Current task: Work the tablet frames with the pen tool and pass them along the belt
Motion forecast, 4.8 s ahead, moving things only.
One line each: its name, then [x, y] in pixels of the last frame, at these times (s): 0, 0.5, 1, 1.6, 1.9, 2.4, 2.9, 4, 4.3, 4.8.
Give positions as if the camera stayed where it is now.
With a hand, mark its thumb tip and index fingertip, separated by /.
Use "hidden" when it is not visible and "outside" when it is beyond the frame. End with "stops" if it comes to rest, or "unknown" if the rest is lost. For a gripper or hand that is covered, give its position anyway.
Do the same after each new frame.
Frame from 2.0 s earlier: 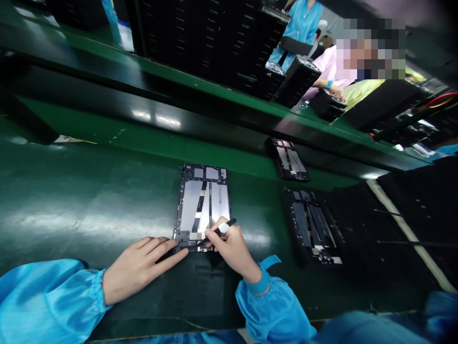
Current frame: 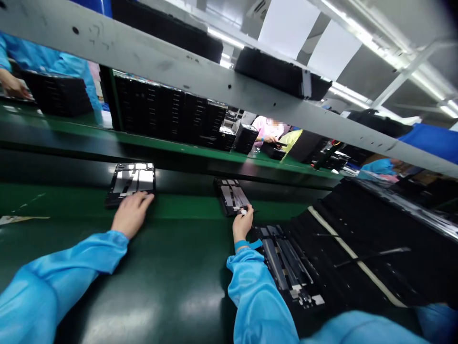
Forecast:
black pen tool with white band: [243, 211] [240, 207] [225, 240] [221, 296] [178, 326] [175, 323] [174, 325] [167, 332] [189, 330] [195, 328]
open tablet frame with silver panels: [132, 183] [110, 183] stops
open tablet frame with silver panels: [233, 197] [223, 192] [195, 231] [163, 277] [162, 275] [164, 269] [165, 269] [168, 265] stops
left hand: [143, 207]/[154, 198] [214, 216]/[213, 207] [177, 250]/[174, 228] [134, 335]/[144, 288] [143, 316]/[146, 320] [146, 325]/[153, 316] [145, 331]/[143, 341] outside/[148, 331] stops
right hand: [244, 211]/[247, 203] [240, 201]/[243, 202] [214, 239]/[219, 232] [201, 316]/[208, 282] [164, 325]/[156, 316] [157, 324]/[153, 318] [154, 329]/[151, 320] [159, 325]/[148, 314] [175, 325]/[165, 310] [176, 323]/[175, 331]

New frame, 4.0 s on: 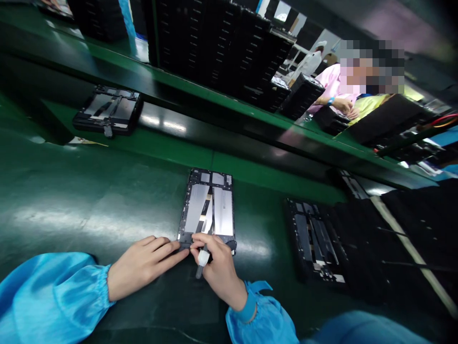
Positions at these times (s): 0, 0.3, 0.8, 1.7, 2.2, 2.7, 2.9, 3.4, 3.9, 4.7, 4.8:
black pen tool with white band: [204, 256] [223, 261] [226, 260] [225, 262] [203, 285] [224, 256] [217, 229] [211, 227] [211, 226] [224, 233] [223, 234]
left hand: [166, 254]/[187, 249] [168, 255]/[188, 249] [166, 254]/[187, 249] [166, 266]/[181, 257] [161, 317]/[180, 313] [165, 309]/[184, 311] [172, 262]/[181, 261] [172, 255]/[181, 253] [172, 255]/[181, 253] [168, 251]/[187, 252] [169, 252]/[187, 252]
right hand: [197, 249]/[189, 240] [212, 254]/[202, 241] [211, 252]/[208, 256] [206, 259]/[206, 256] [186, 290]/[191, 293] [210, 253]/[214, 258] [200, 229]/[209, 232] [191, 230]/[202, 232] [192, 230]/[201, 233] [212, 233]/[214, 238] [210, 234]/[213, 239]

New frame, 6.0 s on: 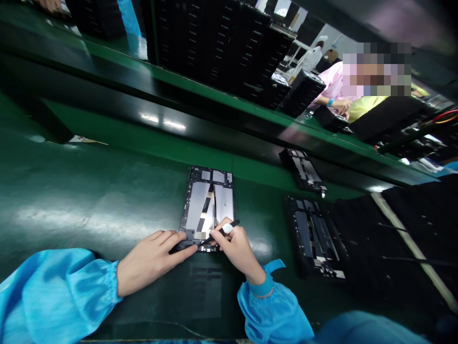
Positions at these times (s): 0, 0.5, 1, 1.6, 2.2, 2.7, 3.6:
black pen tool with white band: [223, 231] [248, 217] [265, 210] [266, 181] [274, 171] [284, 172] [265, 183]
open tablet frame with silver panels: [207, 207] [216, 211] [224, 162] [183, 107] stops
open tablet frame with silver panels: [303, 170] [303, 170] [303, 170] [303, 170] [299, 153] [287, 150] [265, 164]
left hand: [177, 251]/[196, 246] [180, 256]/[190, 248] [205, 191]/[210, 185] [214, 176]/[228, 175] [241, 175]/[251, 169] [245, 169]/[250, 159] [230, 165]/[225, 160]
right hand: [211, 230]/[214, 235] [243, 210]/[240, 214] [262, 199]/[256, 194] [267, 178]/[268, 172] [277, 167]/[278, 164] [285, 168]/[291, 167] [262, 178]/[263, 174]

